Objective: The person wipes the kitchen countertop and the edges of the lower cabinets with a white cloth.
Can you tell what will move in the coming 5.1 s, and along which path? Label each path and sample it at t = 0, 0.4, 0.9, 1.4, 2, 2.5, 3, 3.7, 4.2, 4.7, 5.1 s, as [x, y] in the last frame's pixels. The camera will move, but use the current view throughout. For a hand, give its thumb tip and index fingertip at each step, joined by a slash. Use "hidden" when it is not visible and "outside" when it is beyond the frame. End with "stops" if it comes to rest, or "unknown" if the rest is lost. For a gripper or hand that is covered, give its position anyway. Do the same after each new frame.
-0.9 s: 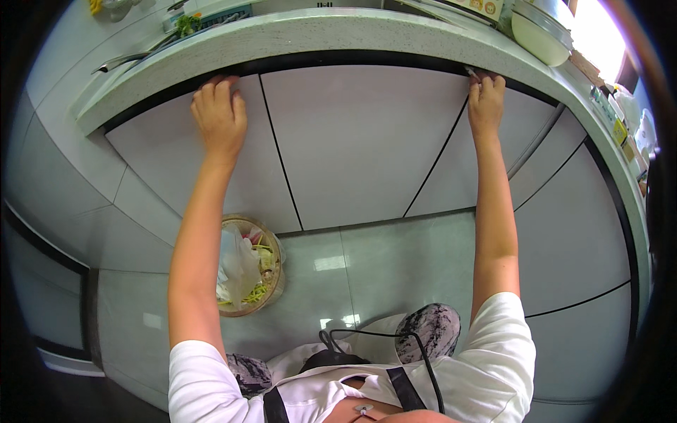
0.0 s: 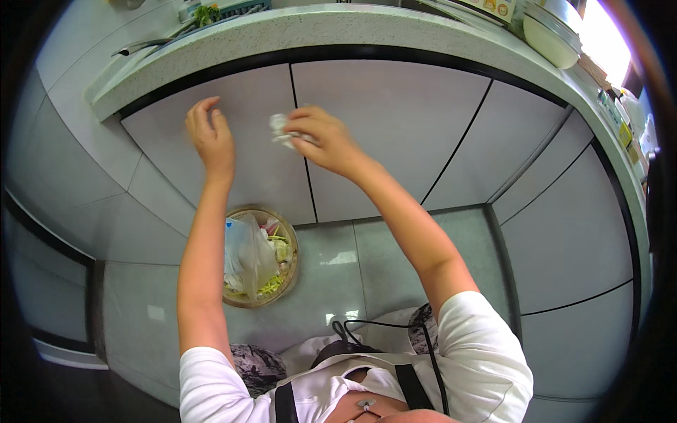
crumpled white cloth: [286, 130] [303, 71] [353, 205] [389, 161] [397, 161] [409, 146] [382, 140] [465, 179] [463, 144] [450, 173] [455, 169]
left hand: [218, 110]/[218, 99] [256, 96]/[254, 89] [277, 117]/[278, 109] [277, 118]/[276, 111] [280, 92]/[281, 79] [238, 18]/[240, 5] [228, 13]/[234, 2] [337, 126]/[348, 113] [371, 119]/[386, 113] [370, 126]/[382, 115] [373, 132]/[385, 118]
right hand: [298, 134]/[291, 123] [313, 88]/[306, 81] [352, 210]/[349, 208] [397, 156]/[390, 140] [408, 154]/[402, 136] [422, 151]/[414, 131] [397, 142]/[387, 128] [474, 174]/[472, 167] [446, 155]/[461, 140] [432, 175]/[451, 165] [436, 173]/[455, 161]

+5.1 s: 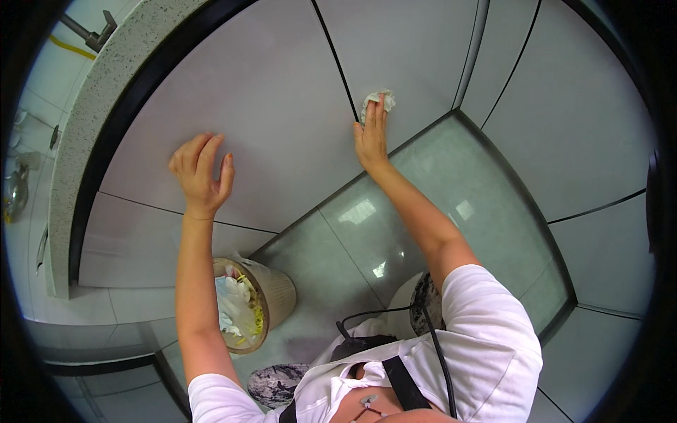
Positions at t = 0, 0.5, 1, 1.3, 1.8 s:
crumpled white cloth: [379, 104] [373, 90] [374, 86] [363, 94] [331, 25]
left hand: [228, 154]/[222, 136] [228, 154]/[221, 134] [228, 152]/[219, 132] [231, 150]/[225, 131] [267, 54]/[276, 32]
right hand: [358, 121]/[372, 95] [352, 118]/[365, 88] [352, 118]/[364, 88] [347, 125]/[352, 95] [316, 62]/[304, 25]

